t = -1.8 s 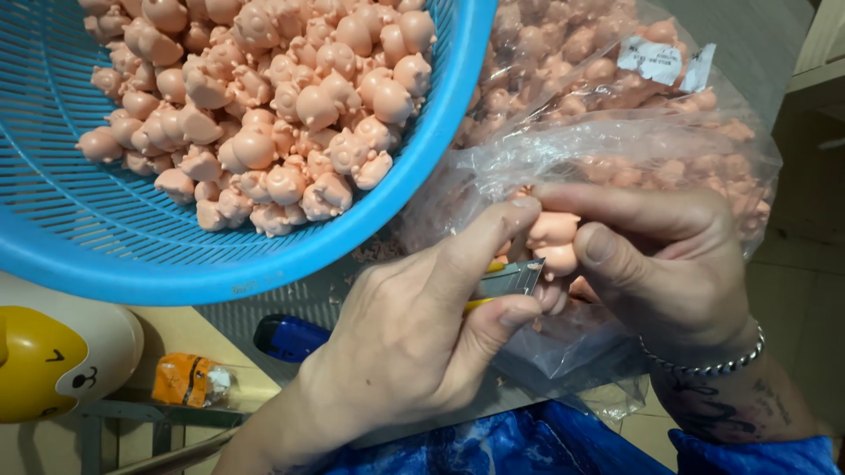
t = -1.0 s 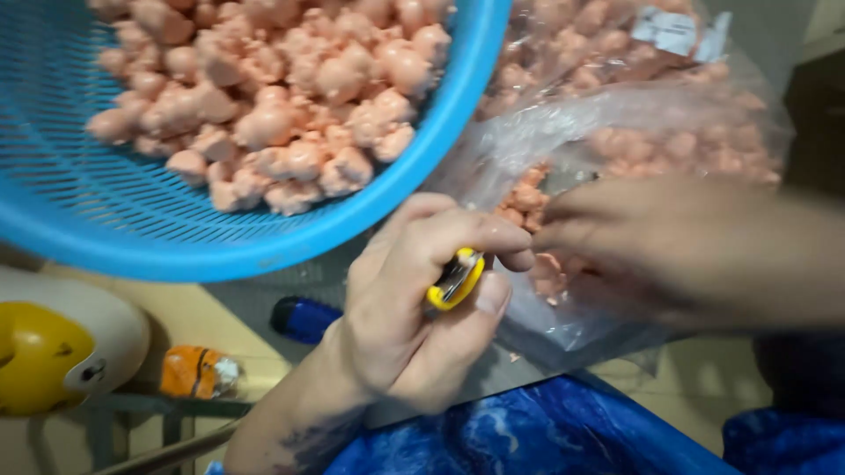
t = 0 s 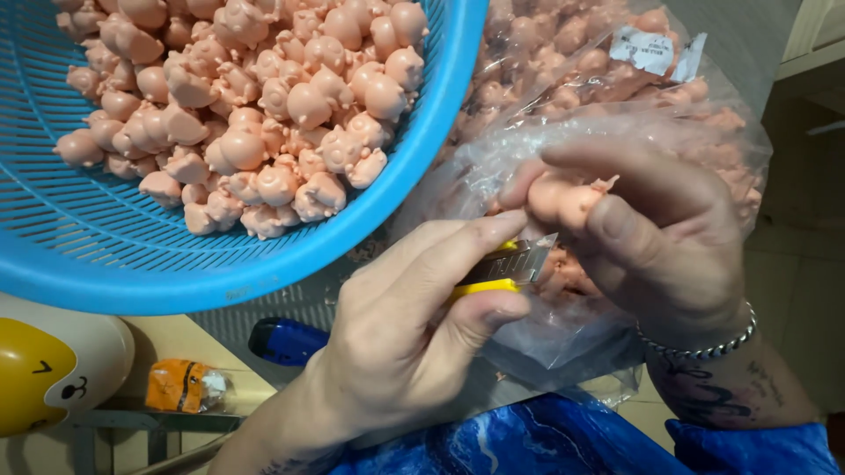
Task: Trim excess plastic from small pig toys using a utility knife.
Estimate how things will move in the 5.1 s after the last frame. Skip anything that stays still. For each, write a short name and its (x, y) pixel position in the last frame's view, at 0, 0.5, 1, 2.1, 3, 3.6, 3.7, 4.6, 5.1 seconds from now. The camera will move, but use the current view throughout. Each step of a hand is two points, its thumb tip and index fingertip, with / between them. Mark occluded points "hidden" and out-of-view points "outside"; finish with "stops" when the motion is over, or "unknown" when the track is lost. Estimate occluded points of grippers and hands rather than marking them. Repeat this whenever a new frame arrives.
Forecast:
yellow utility knife: (502, 268) (491, 260) (512, 264) (510, 274) (511, 276) (505, 282) (502, 282) (489, 356) (472, 286)
small pink pig toy: (568, 202) (552, 217) (560, 222) (560, 216) (566, 233) (556, 243) (554, 242) (538, 144) hidden
left hand: (520, 303)/(510, 221) (524, 298)/(489, 188) (528, 294)/(520, 219) (513, 307)/(514, 220) (517, 305)/(517, 223) (508, 315)/(516, 223) (505, 312)/(517, 225) (517, 391)/(554, 291) (506, 327)/(490, 197)
right hand: (598, 215)/(560, 148) (588, 227)/(544, 185) (600, 233)/(562, 190) (584, 239)/(547, 171) (602, 238)/(553, 179) (594, 245)/(544, 190) (588, 248)/(542, 188) (564, 193)/(544, 98) (531, 315)/(487, 271)

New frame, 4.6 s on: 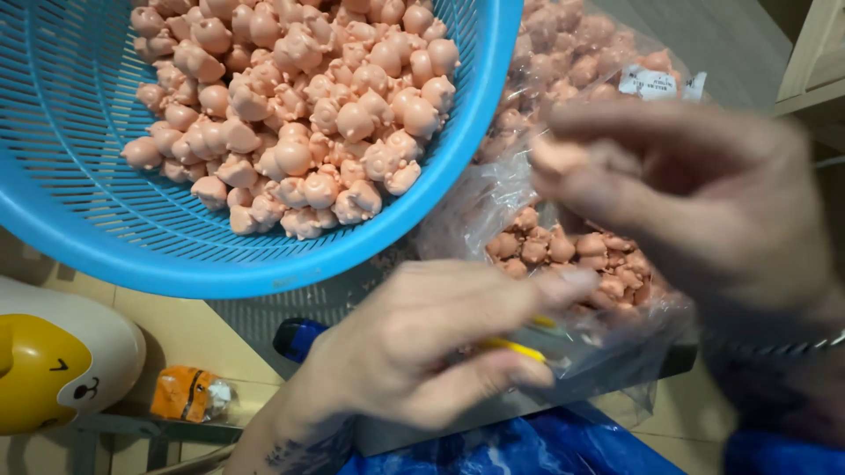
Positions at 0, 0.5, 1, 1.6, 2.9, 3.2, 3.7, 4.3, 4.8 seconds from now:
yellow utility knife: (518, 340) (503, 279) (507, 263) (522, 267) (527, 267) (527, 265) (531, 267) (524, 263) (522, 260)
small pink pig toy: hidden hidden (563, 216) (583, 234) (577, 218) (571, 230) (569, 234) (558, 232) (559, 229)
left hand: (541, 374)/(579, 281) (531, 317)/(521, 199) (532, 296)/(524, 197) (539, 297)/(536, 212) (547, 298)/(543, 197) (533, 295)/(536, 207) (530, 294)/(542, 220) (525, 292)/(539, 210) (523, 290)/(540, 210)
right hand: (583, 202)/(567, 119) (545, 321)/(504, 278) (578, 250)/(562, 186) (570, 281)/(596, 211) (622, 218)/(578, 179) (589, 276)/(566, 188) (580, 274)/(559, 193) (573, 269)/(553, 188) (572, 266)/(553, 183)

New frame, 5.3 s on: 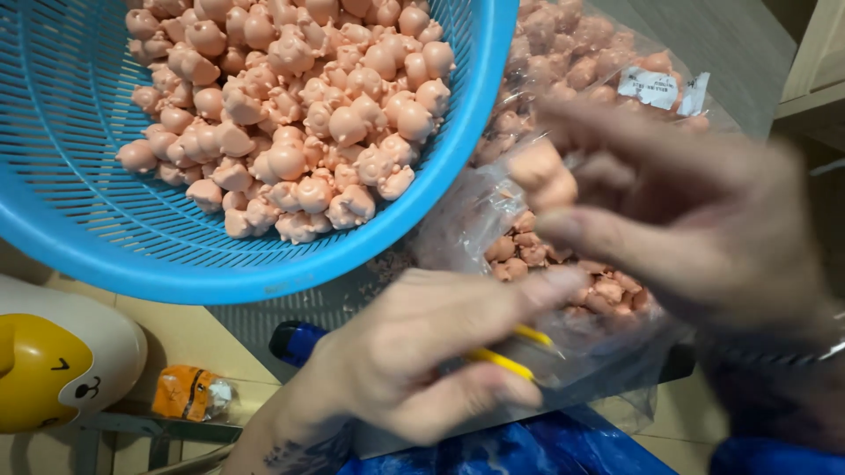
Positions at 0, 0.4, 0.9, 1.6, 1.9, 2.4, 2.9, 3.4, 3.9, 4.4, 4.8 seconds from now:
yellow utility knife: (512, 351) (452, 262) (477, 264) (492, 269) (493, 256) (511, 267) (513, 266) (490, 273) (507, 274) (510, 273) (513, 271)
small pink pig toy: hidden hidden hidden (539, 197) (552, 215) (555, 234) (553, 236) (555, 216) (553, 233) stops
left hand: (537, 400)/(567, 279) (475, 296)/(468, 198) (501, 294)/(500, 207) (516, 297)/(519, 202) (516, 285)/(510, 198) (522, 298)/(523, 220) (519, 295)/(522, 229) (524, 304)/(506, 198) (522, 304)/(520, 216) (513, 300)/(522, 217) (513, 298)/(521, 224)
right hand: (565, 230)/(557, 103) (555, 280)/(526, 245) (532, 259)/(515, 222) (576, 242)/(536, 159) (559, 249)/(541, 178) (551, 276)/(547, 200) (551, 276)/(544, 203) (590, 235)/(552, 171) (594, 241)/(547, 189) (591, 251)/(550, 191) (575, 253)/(551, 192)

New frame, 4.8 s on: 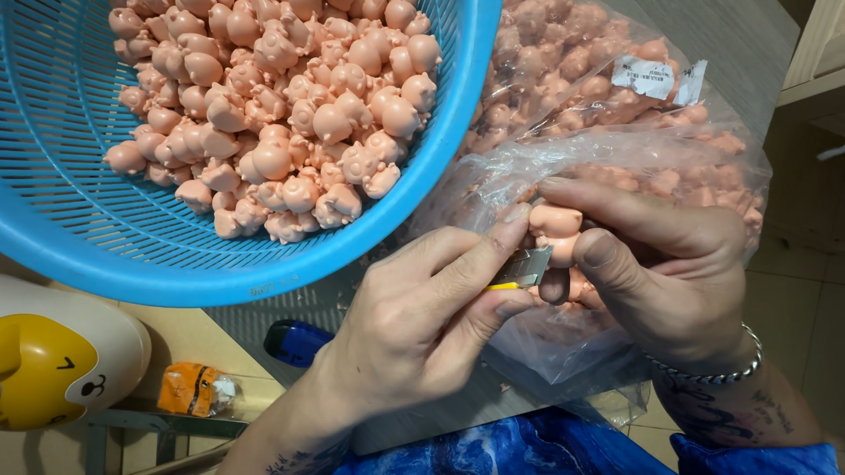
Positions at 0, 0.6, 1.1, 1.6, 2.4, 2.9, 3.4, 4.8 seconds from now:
yellow utility knife: (518, 270) (521, 273) (522, 274) (521, 274) (550, 420) (507, 334) (514, 274) (528, 280)
small pink pig toy: hidden hidden hidden hidden hidden (527, 243) (567, 234) (574, 237)
left hand: (517, 298)/(527, 221) (518, 300)/(529, 232) (517, 300)/(537, 225) (517, 303)/(536, 231) (557, 443)/(601, 368) (530, 369)/(534, 268) (528, 302)/(528, 219) (539, 310)/(541, 219)
right hand: (583, 251)/(558, 187) (583, 251)/(550, 192) (580, 257)/(553, 193) (582, 267)/(560, 194) (589, 225)/(527, 201) (528, 277)/(521, 217) (566, 275)/(572, 204) (616, 211)/(565, 200)

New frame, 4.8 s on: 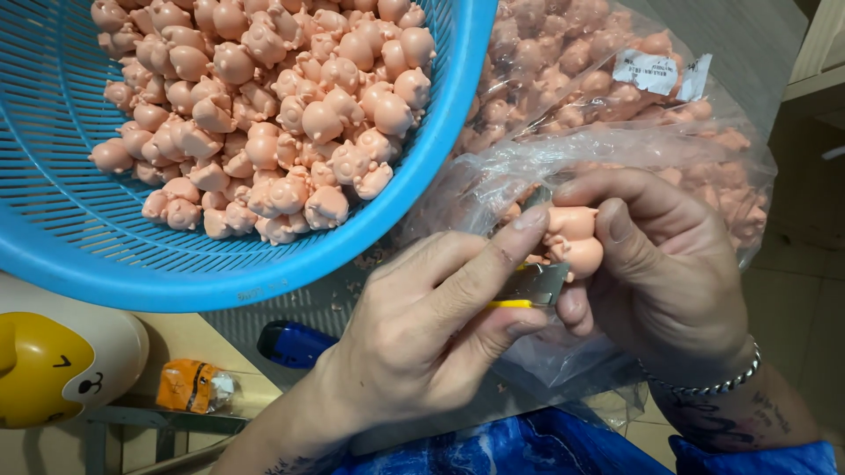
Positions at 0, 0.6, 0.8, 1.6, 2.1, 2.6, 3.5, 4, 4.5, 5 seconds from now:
yellow utility knife: (526, 286) (525, 285) (520, 289) (543, 390) (475, 309) (489, 281) (507, 267) (522, 288) stops
small pink pig toy: (573, 240) (566, 247) (563, 249) (480, 136) hidden hidden hidden hidden hidden hidden
small pink pig toy: hidden hidden hidden hidden hidden (569, 246) (575, 224) (571, 245) (567, 254) (562, 258)
left hand: (537, 317)/(539, 223) (532, 312)/(539, 230) (531, 318)/(537, 227) (544, 429)/(587, 324) (500, 353)/(493, 237) (516, 311)/(519, 219) (517, 293)/(517, 226) (530, 316)/(536, 229) (528, 320)/(532, 237) (517, 321)/(533, 238)
right hand: (617, 214)/(564, 202) (605, 232)/(570, 204) (601, 241)/(569, 209) (532, 188)/(511, 72) (509, 245)/(534, 232) (585, 302)/(560, 208) (560, 257)/(575, 189) (612, 241)/(568, 199) (606, 253)/(571, 211) (598, 259)/(569, 211)

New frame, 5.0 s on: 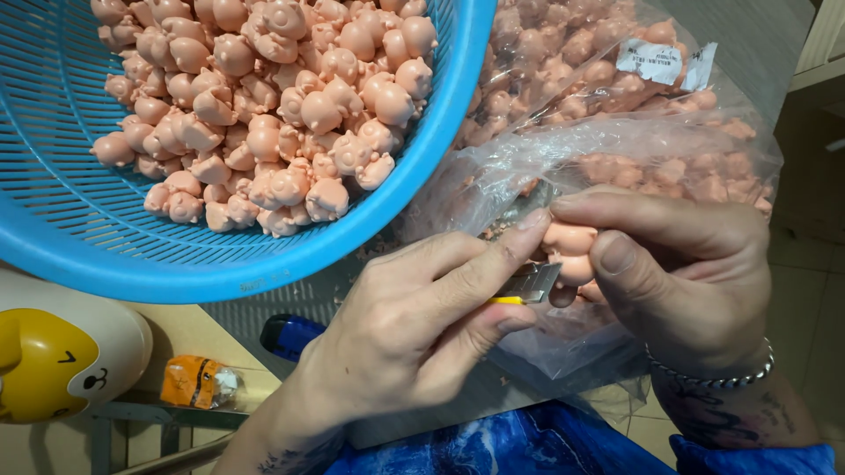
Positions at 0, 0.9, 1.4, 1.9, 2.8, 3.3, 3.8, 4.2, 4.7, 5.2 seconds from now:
yellow utility knife: (523, 285) (478, 307) (475, 270) (494, 263) (512, 274) (511, 278) (520, 280) (515, 285) (512, 285) (519, 284)
small pink pig toy: hidden hidden (570, 245) (557, 225) (566, 247) (569, 221) (566, 237) (563, 241) (563, 243) (563, 249)
left hand: (523, 315)/(540, 231) (507, 359)/(492, 250) (508, 304)/(496, 201) (518, 294)/(512, 204) (527, 303)/(531, 242) (527, 304)/(525, 219) (526, 306)/(531, 219) (524, 317)/(532, 225) (519, 316)/(531, 225) (522, 311)/(534, 231)
right hand: (607, 253)/(577, 205) (571, 247)/(547, 224) (592, 290)/(568, 217) (587, 255)/(545, 179) (553, 280)/(564, 208) (610, 220)/(574, 155) (609, 227)/(560, 196) (600, 231)/(569, 192) (602, 239)/(571, 198) (598, 256)/(571, 210)

